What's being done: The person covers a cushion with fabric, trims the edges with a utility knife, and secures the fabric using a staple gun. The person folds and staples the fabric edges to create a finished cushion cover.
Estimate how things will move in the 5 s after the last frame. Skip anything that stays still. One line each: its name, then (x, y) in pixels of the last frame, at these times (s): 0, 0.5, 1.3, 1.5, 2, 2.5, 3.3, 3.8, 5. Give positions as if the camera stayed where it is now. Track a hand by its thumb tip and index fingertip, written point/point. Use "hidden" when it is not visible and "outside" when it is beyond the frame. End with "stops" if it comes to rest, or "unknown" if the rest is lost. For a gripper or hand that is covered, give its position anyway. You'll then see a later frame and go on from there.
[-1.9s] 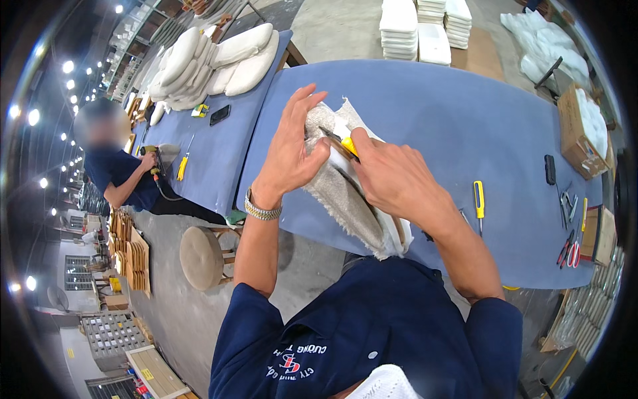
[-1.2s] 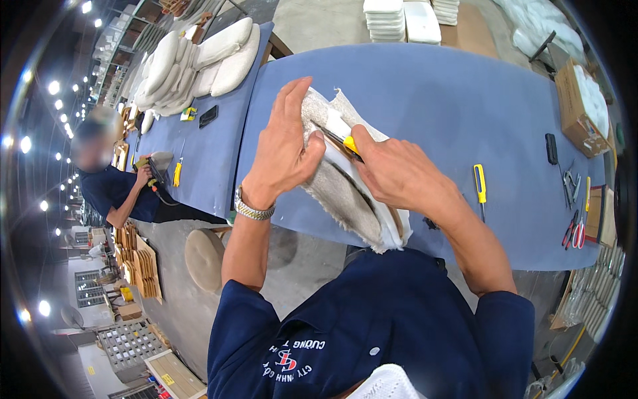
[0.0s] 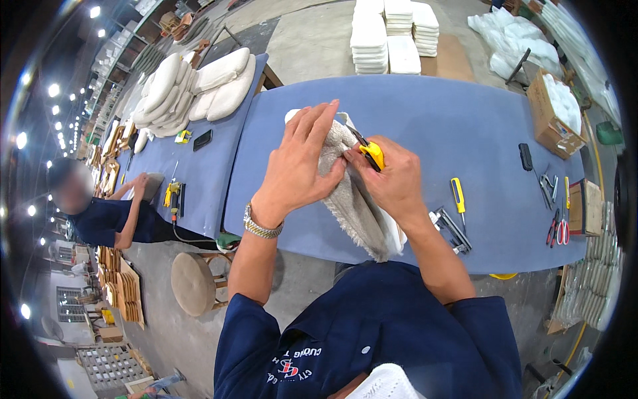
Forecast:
beige fabric-covered cushion: (354, 190) (359, 183) (327, 192) (322, 191) (297, 206) (289, 214) (359, 220) (356, 216) (359, 211)
large yellow utility knife: (372, 155) (404, 158) (521, 310) (511, 275) (490, 228) stops
left hand: (338, 159)/(336, 102) (334, 150)/(333, 101) (255, 115)/(268, 114) (251, 130)/(265, 131) (221, 182)/(261, 194) (218, 192)/(253, 185) (303, 257)/(303, 254) (300, 247)/(289, 245) (305, 234)/(301, 215)
right hand: (351, 153)/(360, 149) (380, 152)/(382, 156) (526, 298)/(526, 299) (510, 264)/(512, 264) (391, 195)/(388, 177) (309, 198)/(304, 190) (370, 257)/(355, 247) outside (405, 213)/(401, 219)

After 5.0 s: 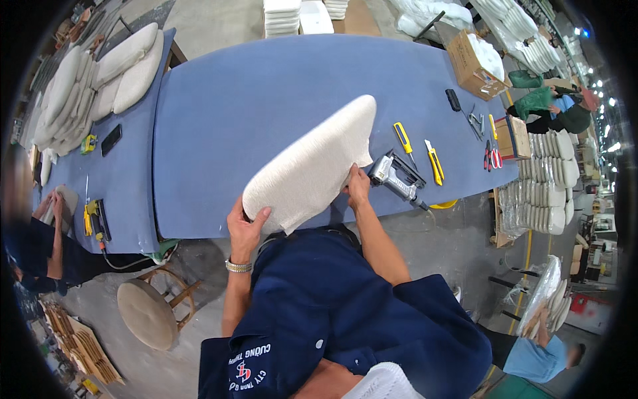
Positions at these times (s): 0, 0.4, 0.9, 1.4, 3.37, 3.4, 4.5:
beige fabric-covered cushion: (311, 170) (326, 182) (323, 167) (321, 165) (296, 188) stops
left hand: (269, 207)/(256, 188) (288, 219)/(281, 183) (320, 169)/(315, 130) (327, 151)/(323, 114) (289, 216)/(270, 206) (293, 217)/(273, 207) (299, 223)/(282, 214)
right hand: (351, 164)/(346, 171) (362, 163)/(362, 160) (353, 160)/(353, 163) (351, 162)/(352, 163) (305, 205)/(306, 220) (306, 206)/(307, 220) (309, 218)/(313, 227)

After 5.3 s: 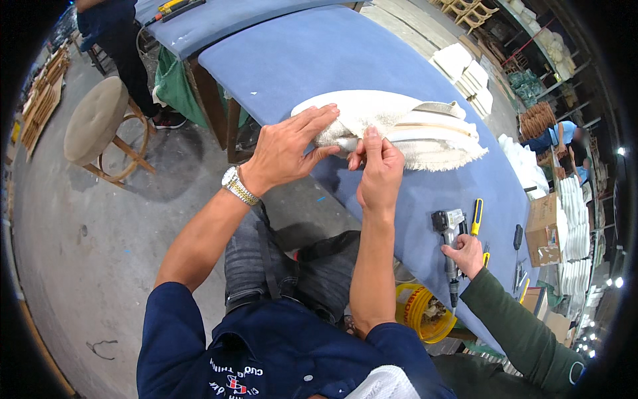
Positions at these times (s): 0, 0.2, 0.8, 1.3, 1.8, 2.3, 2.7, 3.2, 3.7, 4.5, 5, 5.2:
beige fabric-covered cushion: (389, 125) (386, 124) (383, 140) (382, 140) (382, 134) (370, 135) (368, 146) (372, 145) (388, 146) (404, 123) (382, 144) (386, 149)
left hand: (336, 150)/(338, 110) (332, 153)/(339, 113) (298, 171)/(314, 160) (291, 137)/(297, 114) (364, 112)/(371, 98) (419, 109)/(415, 98) (424, 115)/(419, 105) (426, 119)/(427, 109) (433, 129)/(438, 123) (521, 246)/(531, 234) (447, 127)/(446, 123) (447, 134)/(448, 130)
right hand: (372, 128)/(355, 151) (364, 132)/(349, 159) (318, 181)/(314, 195) (496, 312)/(504, 314) (489, 349)/(486, 356) (533, 301)/(526, 302) (535, 290)/(530, 293) (528, 193)/(531, 187) (432, 139)/(432, 137) (454, 148)/(447, 145) (436, 139)/(436, 137) (435, 143)/(435, 141)

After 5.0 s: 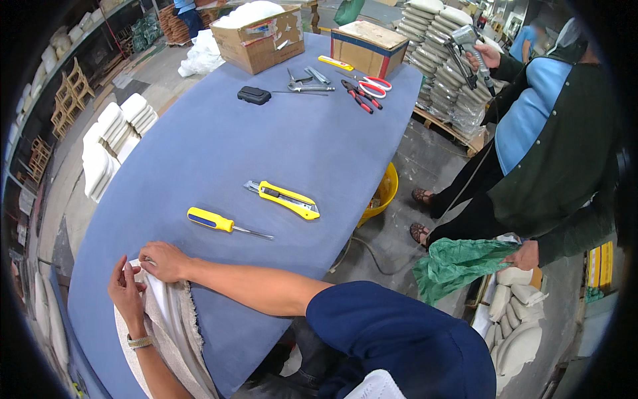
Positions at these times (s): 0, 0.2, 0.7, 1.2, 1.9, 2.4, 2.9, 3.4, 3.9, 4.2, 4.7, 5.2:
beige fabric-covered cushion: (167, 339) (171, 336) (172, 332) (170, 330) (167, 338) (173, 327) (182, 335) (175, 342) (162, 331) (157, 333) (182, 342) (186, 342)
left hand: (127, 263)/(126, 255) (134, 265)/(131, 254) (139, 264)/(139, 254) (146, 270)/(143, 258) (127, 268)/(127, 259) (128, 248)/(132, 243) (136, 250)/(138, 241) (140, 256)/(140, 247) outside outside/(127, 395) (143, 252)/(144, 244) (143, 252)/(145, 247)
right hand: (144, 265)/(144, 261) (148, 267)/(148, 262) (154, 263)/(152, 256) (151, 266)/(149, 260) (253, 155)/(248, 134) (367, 62)/(362, 47) (143, 244)/(142, 231) (154, 260)/(152, 252) (153, 258)/(152, 251) (156, 256)/(154, 250) (152, 248)/(149, 244) (154, 243)/(150, 240)

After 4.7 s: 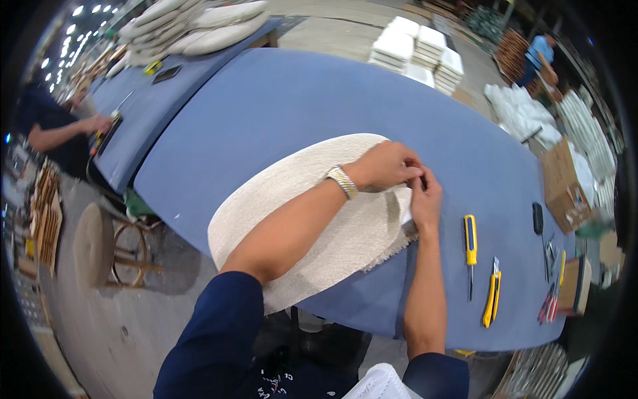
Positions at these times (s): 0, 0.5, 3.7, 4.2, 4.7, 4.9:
beige fabric-covered cushion: (314, 219) (310, 220) (312, 216) (313, 218) (308, 221) (384, 179)

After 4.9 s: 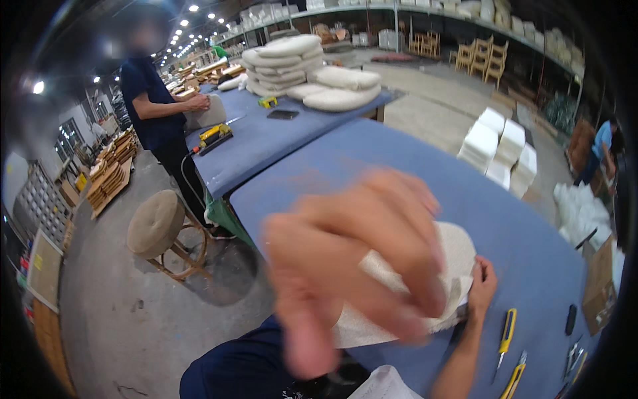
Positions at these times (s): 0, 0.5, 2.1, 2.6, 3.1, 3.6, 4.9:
beige fabric-covered cushion: (444, 264) (303, 268) (381, 281) (376, 278) (377, 285) (376, 287) (376, 291)
left hand: outside/(340, 391) outside/(388, 380) (375, 314)/(384, 279) (455, 264)/(459, 245) (459, 276)/(462, 263) (464, 268)/(469, 255) (464, 273)/(470, 262)

